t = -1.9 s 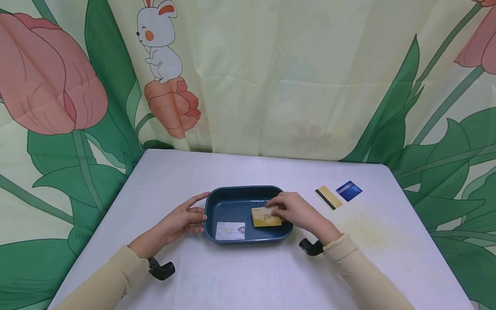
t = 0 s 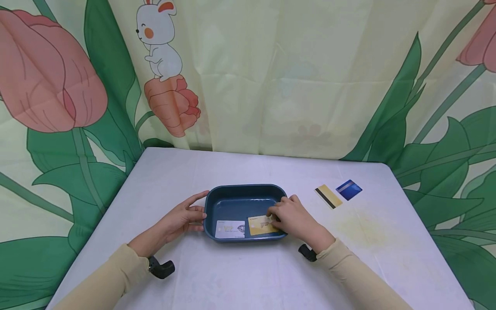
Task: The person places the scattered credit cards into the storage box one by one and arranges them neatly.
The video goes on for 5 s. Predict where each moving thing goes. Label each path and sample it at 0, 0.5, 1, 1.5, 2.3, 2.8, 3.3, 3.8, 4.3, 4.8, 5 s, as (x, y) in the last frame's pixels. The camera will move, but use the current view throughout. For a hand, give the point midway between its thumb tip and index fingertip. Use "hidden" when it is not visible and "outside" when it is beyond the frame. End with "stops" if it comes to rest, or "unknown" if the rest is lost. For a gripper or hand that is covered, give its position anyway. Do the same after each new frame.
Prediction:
right hand: (272, 222) (272, 219) (272, 219) (275, 214) (288, 202) (297, 199) (307, 199) (318, 199) (325, 204) (333, 203) (333, 204)

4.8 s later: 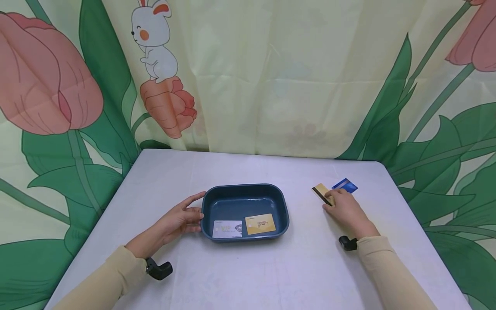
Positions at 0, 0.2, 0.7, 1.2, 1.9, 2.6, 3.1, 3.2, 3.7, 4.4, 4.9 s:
yellow credit card: (325, 195) (325, 195) (325, 194) (329, 189) (332, 195) (327, 191) (322, 187) (321, 186) (304, 184) (288, 184) (276, 185)
right hand: (329, 202) (329, 202) (330, 202) (339, 192) (350, 196) (345, 190) (340, 186) (338, 185) (321, 183) (304, 181) (293, 181)

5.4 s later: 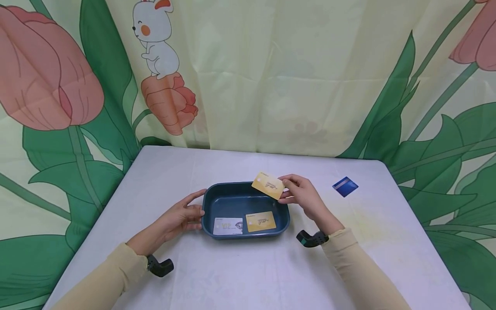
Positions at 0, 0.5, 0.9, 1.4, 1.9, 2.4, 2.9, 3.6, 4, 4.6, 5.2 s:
yellow credit card: (268, 185) (255, 188) (247, 193) (241, 203) (232, 204) stops
right hand: (284, 181) (270, 183) (260, 187) (251, 196) (246, 196) (246, 198) (258, 206) (267, 200) (278, 195) (298, 187) (318, 189)

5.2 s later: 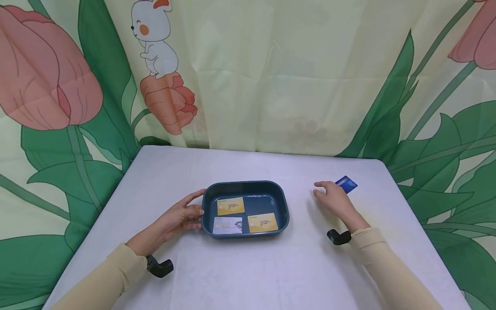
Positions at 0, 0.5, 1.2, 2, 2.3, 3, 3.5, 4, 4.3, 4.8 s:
blue credit card: (346, 184) (346, 184) (344, 185) (344, 184) (343, 181) (349, 183) (342, 184) (334, 180) (330, 178) (316, 173)
right hand: (318, 188) (337, 188) (346, 185) (346, 189) (347, 187) (359, 178) (359, 179) (350, 175) (346, 172) (333, 167)

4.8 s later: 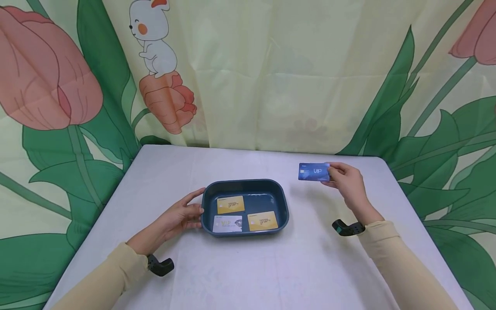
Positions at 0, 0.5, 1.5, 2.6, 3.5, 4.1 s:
blue credit card: (315, 171) (299, 175) (269, 191) (259, 197) (255, 203) (256, 203)
right hand: (332, 165) (314, 166) (281, 182) (269, 187) (261, 199) (261, 196)

